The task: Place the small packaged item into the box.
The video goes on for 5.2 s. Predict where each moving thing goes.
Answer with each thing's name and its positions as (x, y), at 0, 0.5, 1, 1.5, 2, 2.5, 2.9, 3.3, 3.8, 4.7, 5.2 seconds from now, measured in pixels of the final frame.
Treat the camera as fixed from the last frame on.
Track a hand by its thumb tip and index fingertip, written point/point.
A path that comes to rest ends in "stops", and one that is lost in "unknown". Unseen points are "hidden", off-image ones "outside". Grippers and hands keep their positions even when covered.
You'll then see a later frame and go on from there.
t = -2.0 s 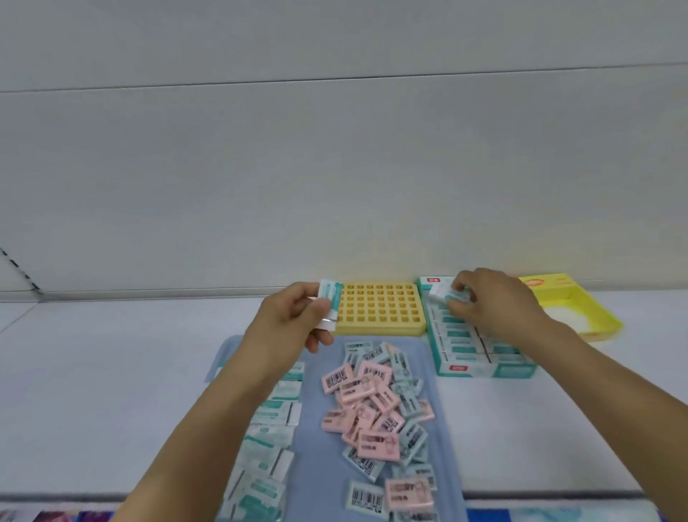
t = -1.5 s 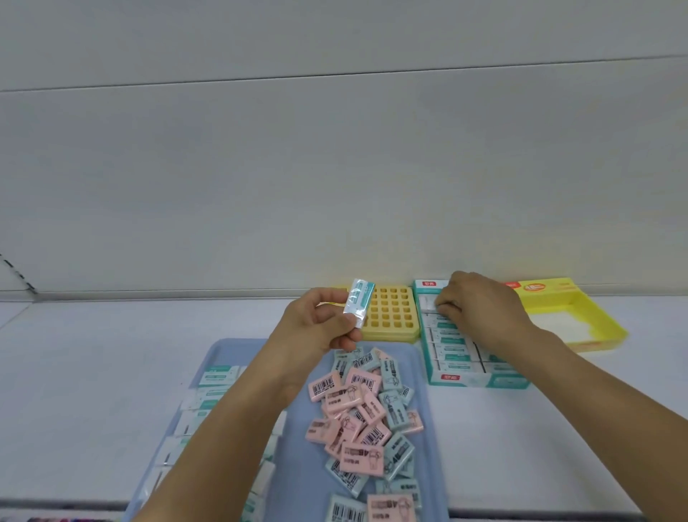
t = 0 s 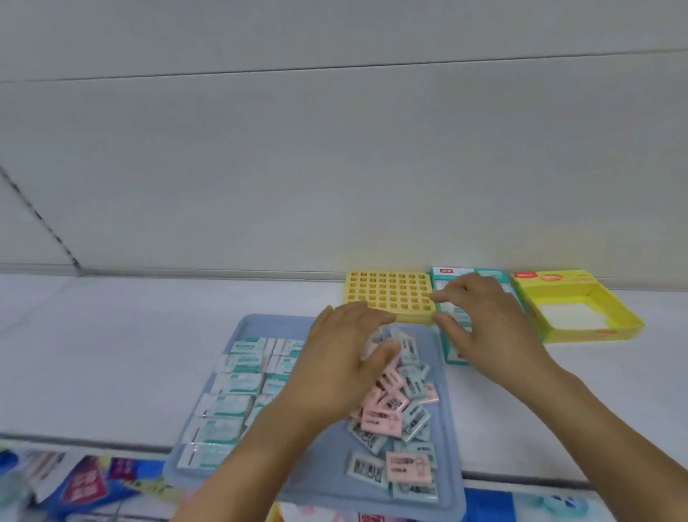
white and teal eraser: hidden hidden (254, 410) (295, 333) (406, 303) (456, 303) stops
white and teal eraser: hidden hidden (203, 396) (216, 390) (346, 294) (396, 287) (436, 293) (502, 307) (499, 305) (491, 310) (491, 310)
white and teal eraser: hidden hidden hidden hidden hidden hidden hidden hidden hidden (264, 440) (428, 290)
white and teal eraser: hidden hidden hidden hidden hidden hidden hidden hidden hidden (203, 436) (298, 345)
left hand: (398, 337)/(396, 308) (219, 412)/(234, 388) (230, 396)/(217, 381) (214, 405)/(207, 391) (350, 304)/(360, 297) (392, 304)/(389, 294) (419, 299)/(433, 292) (471, 338)/(460, 302) (468, 331)/(462, 299) (221, 450)/(228, 414) (311, 349)/(306, 353)
right hand: (436, 314)/(432, 297) (255, 430)/(272, 400) (248, 417)/(254, 392) (310, 346)/(296, 321) (409, 317)/(400, 291) (457, 310)/(452, 293) (445, 278)/(432, 282) (509, 305)/(496, 296) (491, 303)/(481, 290) (253, 454)/(265, 424) (427, 304)/(446, 307)

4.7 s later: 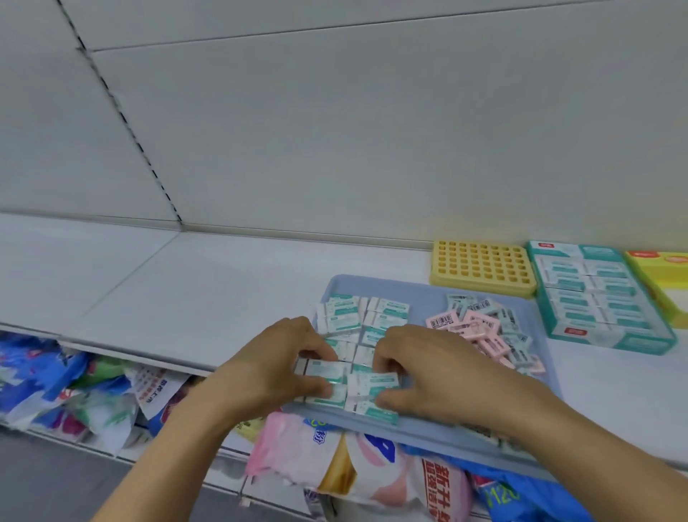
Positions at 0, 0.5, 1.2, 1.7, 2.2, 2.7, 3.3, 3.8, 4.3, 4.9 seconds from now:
white and teal eraser: (374, 384) (542, 259) (565, 293) (571, 295) stops
white and teal eraser: (326, 371) (430, 295) (550, 281) (634, 261) (633, 291) (629, 294) (630, 300) stops
white and teal eraser: hidden hidden hidden hidden hidden hidden (394, 309) (387, 309) (569, 274) (581, 310)
white and teal eraser: hidden hidden hidden hidden hidden hidden (347, 309) (340, 307) (462, 290) (495, 294)
left hand: (333, 388)/(337, 358) (430, 304)/(423, 307) (542, 297)/(537, 273) (590, 261)/(591, 268) (591, 321)/(572, 288) (588, 316)/(575, 278) (344, 311)/(349, 291) (346, 304)/(355, 299) (466, 278)/(471, 266) (498, 282)/(502, 270)
right hand: (370, 393)/(378, 369) (542, 273)/(564, 278) (582, 286)/(573, 273) (645, 259)/(643, 275) (632, 279)/(635, 282) (608, 286)/(605, 269) (428, 306)/(417, 293) (394, 315)/(412, 315) (581, 293)/(579, 284) (591, 316)/(584, 314)

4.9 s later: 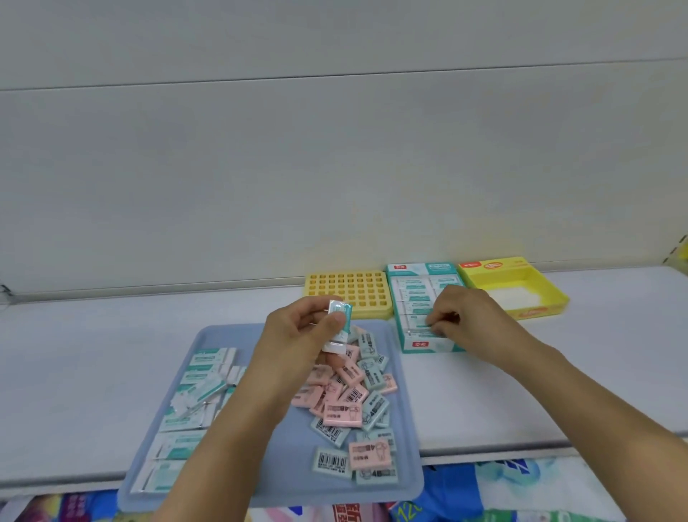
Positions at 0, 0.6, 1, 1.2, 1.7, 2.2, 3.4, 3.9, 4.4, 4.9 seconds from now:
white and teal eraser: (338, 326) (373, 296) (366, 301) (365, 306) (373, 304) (431, 299) (458, 322) stops
white and teal eraser: hidden hidden (249, 376) (249, 376) (249, 376) (249, 376) (249, 376) (254, 358) (427, 322) (426, 331)
white and teal eraser: hidden hidden hidden hidden hidden (206, 392) (196, 384) (207, 367) (312, 307) (325, 310)
left hand: (340, 314)/(344, 302) (373, 305)/(372, 278) (366, 308)/(368, 282) (366, 312)/(365, 286) (377, 317)/(373, 284) (403, 297)/(406, 279) (210, 379)/(203, 358) (222, 367)/(216, 358) (322, 313)/(322, 298) (335, 315)/(331, 297)
right hand: (433, 327)/(428, 326) (422, 328)/(421, 312) (429, 309)/(433, 320) (428, 309)/(419, 307) (427, 304)/(406, 299) (444, 307)/(435, 285) (264, 355)/(278, 365) (275, 351)/(273, 343) (441, 325)/(433, 323) (430, 332)/(429, 335)

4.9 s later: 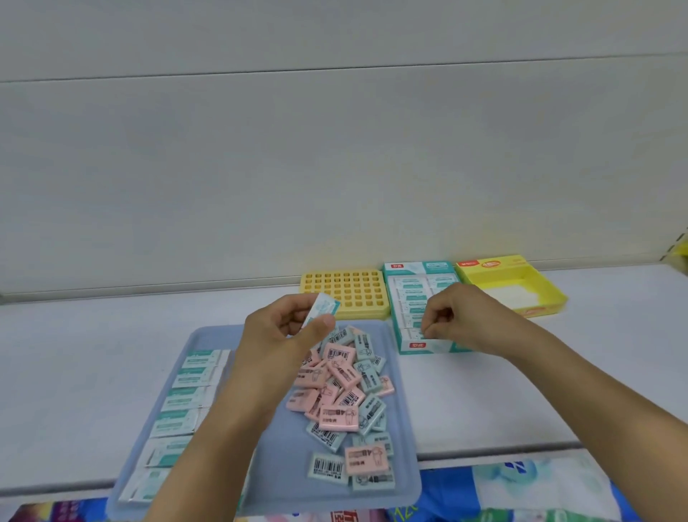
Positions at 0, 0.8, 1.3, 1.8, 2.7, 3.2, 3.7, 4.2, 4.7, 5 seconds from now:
white and teal eraser: (320, 312) (447, 309) (466, 327) stops
white and teal eraser: hidden (241, 405) (241, 405) (241, 405) (241, 405) (226, 387) (323, 283) (411, 253) (405, 276) (406, 281)
white and teal eraser: hidden (206, 358) (206, 358) (206, 358) (206, 358) (203, 359) (278, 307) (328, 277) (332, 273) (333, 275)
left hand: (330, 316)/(327, 298) (436, 315)/(435, 271) (431, 358)/(418, 317) (437, 362)/(428, 320) (181, 373)/(196, 353) (205, 354)/(209, 352) (293, 277)/(304, 294) (339, 264)/(349, 269) (331, 270)/(347, 264) (327, 269)/(346, 266)
right hand: (428, 332)/(426, 336) (464, 306)/(466, 311) (481, 322)/(467, 315) (475, 325)/(465, 318) (253, 382)/(260, 383) (224, 396)/(239, 383) (335, 279)/(330, 290) (427, 253)/(421, 249) (419, 271)/(418, 270) (420, 272)/(419, 274)

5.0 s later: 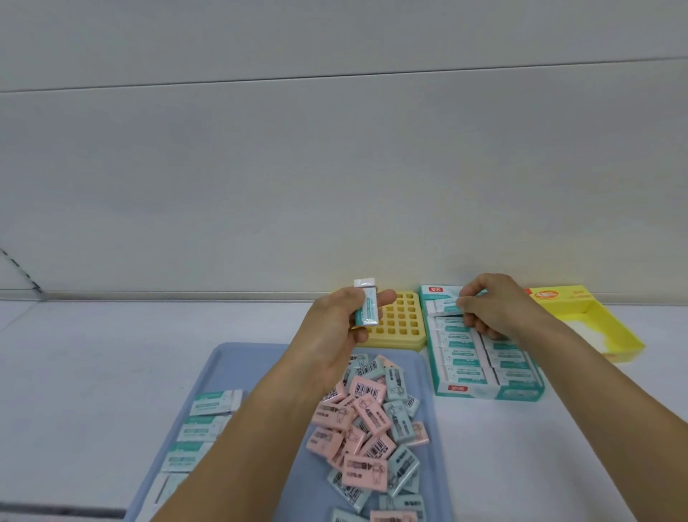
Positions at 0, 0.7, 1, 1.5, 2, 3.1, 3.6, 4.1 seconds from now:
white and teal eraser: (367, 302) (460, 280) (487, 308) (487, 308) hidden (486, 312) stops
white and teal eraser: hidden hidden hidden hidden hidden (268, 417) (263, 404) (442, 310)
white and teal eraser: hidden hidden hidden hidden hidden (165, 467) (164, 463) (280, 364)
left hand: (360, 294)/(381, 292) (420, 292)/(414, 286) (458, 341)/(451, 305) (463, 336)/(450, 304) (393, 359)/(391, 321) (209, 477)/(211, 426) (207, 477)/(196, 439) (294, 343)/(289, 354)
right hand: (462, 299)/(461, 302) (458, 291)/(461, 278) (491, 305)/(487, 291) (502, 306)/(488, 294) (426, 339)/(415, 319) (275, 424)/(278, 401) (261, 405)/(269, 414) (461, 306)/(450, 302)

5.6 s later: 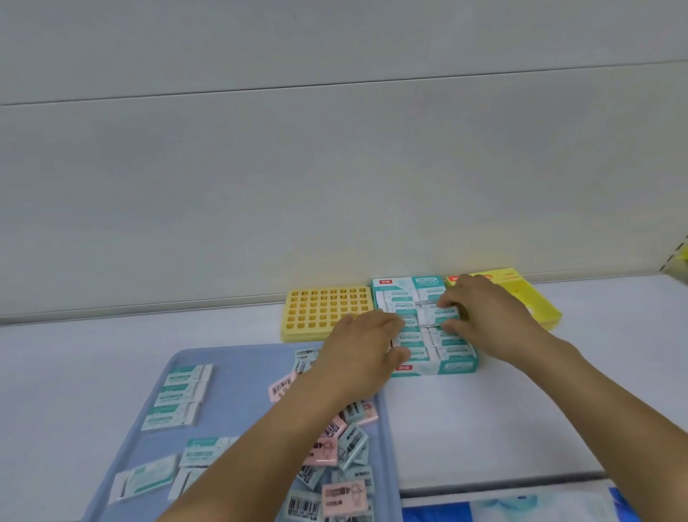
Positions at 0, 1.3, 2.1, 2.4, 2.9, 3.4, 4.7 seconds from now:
white and teal eraser: (439, 314) (402, 325) stops
white and teal eraser: (210, 451) (204, 448) (363, 314) (415, 321) (399, 308) (406, 322) (406, 322)
white and teal eraser: (144, 478) (144, 471) (285, 351) (324, 337) (328, 325) (444, 316) (402, 339)
left hand: (407, 343)/(405, 316) (155, 485)/(172, 437) (298, 339)/(306, 332) (331, 331)/(337, 325) (337, 337)/(339, 311) (418, 357)/(408, 318) (178, 420)/(184, 390)
right hand: (441, 317)/(436, 298) (199, 449)/(197, 430) (378, 309)/(369, 314) (423, 310)/(430, 311) (398, 303)/(404, 298) (449, 322)/(447, 307) (179, 502)/(203, 467)

